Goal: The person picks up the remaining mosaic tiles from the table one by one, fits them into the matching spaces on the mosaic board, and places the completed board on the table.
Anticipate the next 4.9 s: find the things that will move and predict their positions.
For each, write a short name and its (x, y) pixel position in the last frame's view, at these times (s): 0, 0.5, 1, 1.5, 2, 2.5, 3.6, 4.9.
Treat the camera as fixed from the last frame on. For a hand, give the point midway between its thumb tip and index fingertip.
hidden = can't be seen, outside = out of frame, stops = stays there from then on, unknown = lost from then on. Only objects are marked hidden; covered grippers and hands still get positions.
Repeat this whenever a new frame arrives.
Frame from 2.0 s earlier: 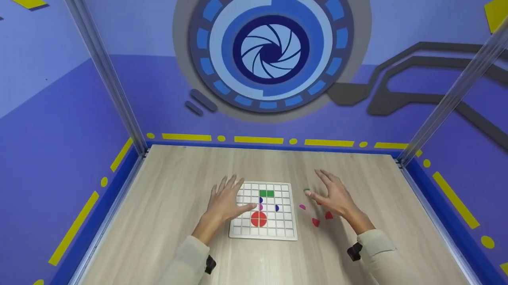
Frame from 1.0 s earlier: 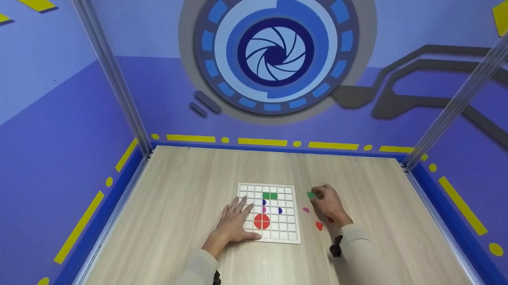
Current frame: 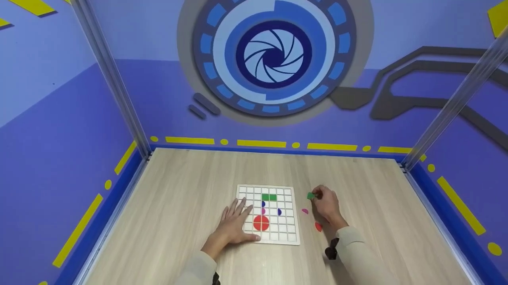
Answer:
green square tile: (311, 196) (297, 194) (282, 196) stops
right hand: (315, 198) (303, 195) (288, 196) (286, 197) (285, 198) (292, 200) (307, 213) (303, 210)

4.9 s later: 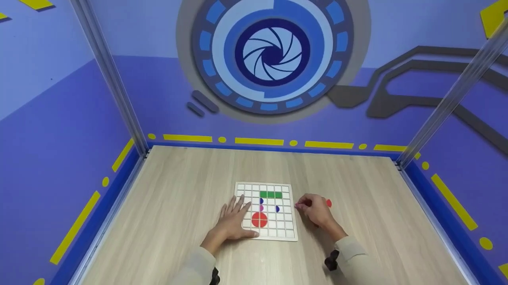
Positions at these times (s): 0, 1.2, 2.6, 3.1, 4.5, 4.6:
pink semicircle tile: (298, 206) (278, 201) stops
right hand: (301, 207) (281, 202) (279, 203) (282, 202) (286, 202) (292, 201)

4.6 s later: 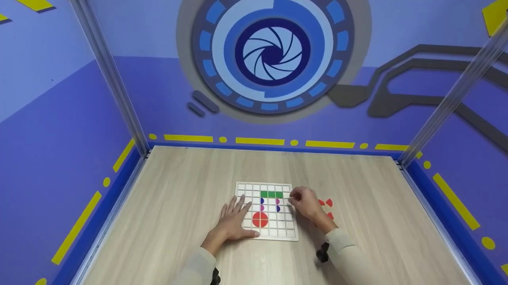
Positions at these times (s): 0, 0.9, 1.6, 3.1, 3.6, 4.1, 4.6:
red quarter-circle tile: (321, 203) (319, 202) (316, 201) (281, 215) stops
right hand: (293, 200) (322, 205) (320, 204) (286, 216) stops

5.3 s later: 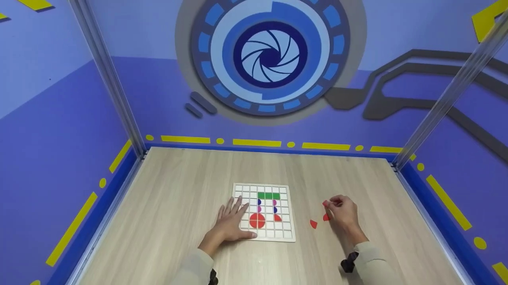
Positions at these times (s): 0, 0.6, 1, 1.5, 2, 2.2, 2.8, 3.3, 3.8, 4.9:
red quarter-circle tile: (325, 203) (326, 206) (298, 217) (298, 217) (297, 217) (296, 217) (297, 218) (297, 217) (298, 218) (290, 212)
right hand: (330, 204) (328, 206) (327, 208) (309, 213) (298, 218) (299, 218) (300, 219) (299, 219) (300, 218) (291, 212)

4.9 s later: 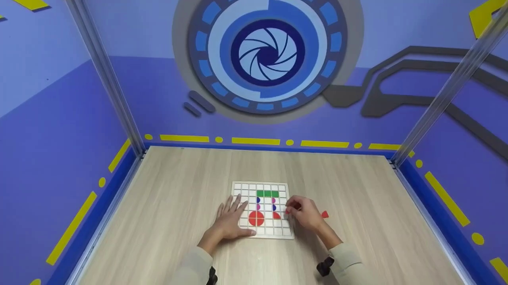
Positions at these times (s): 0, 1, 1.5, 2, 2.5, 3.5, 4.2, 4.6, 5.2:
red quarter-circle tile: (289, 210) (270, 214) stops
red quarter-circle tile: (325, 215) (325, 215) (325, 215) (325, 215) (325, 215) (326, 215) (327, 212) (300, 214) (277, 219)
right hand: (290, 210) (272, 214) (271, 215) (283, 209) (320, 208) (329, 217) (329, 215) (304, 217) (280, 223)

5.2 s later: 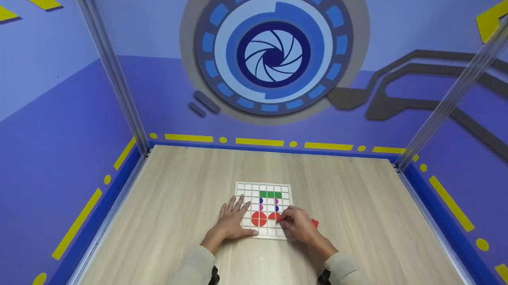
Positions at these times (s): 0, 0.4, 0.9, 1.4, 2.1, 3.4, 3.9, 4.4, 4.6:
red quarter-circle tile: (315, 223) (315, 223) (315, 223) (315, 223) (314, 223) (303, 221) (276, 221) stops
right hand: (283, 224) (283, 226) (283, 226) (291, 220) (316, 223) (307, 221) (279, 221) stops

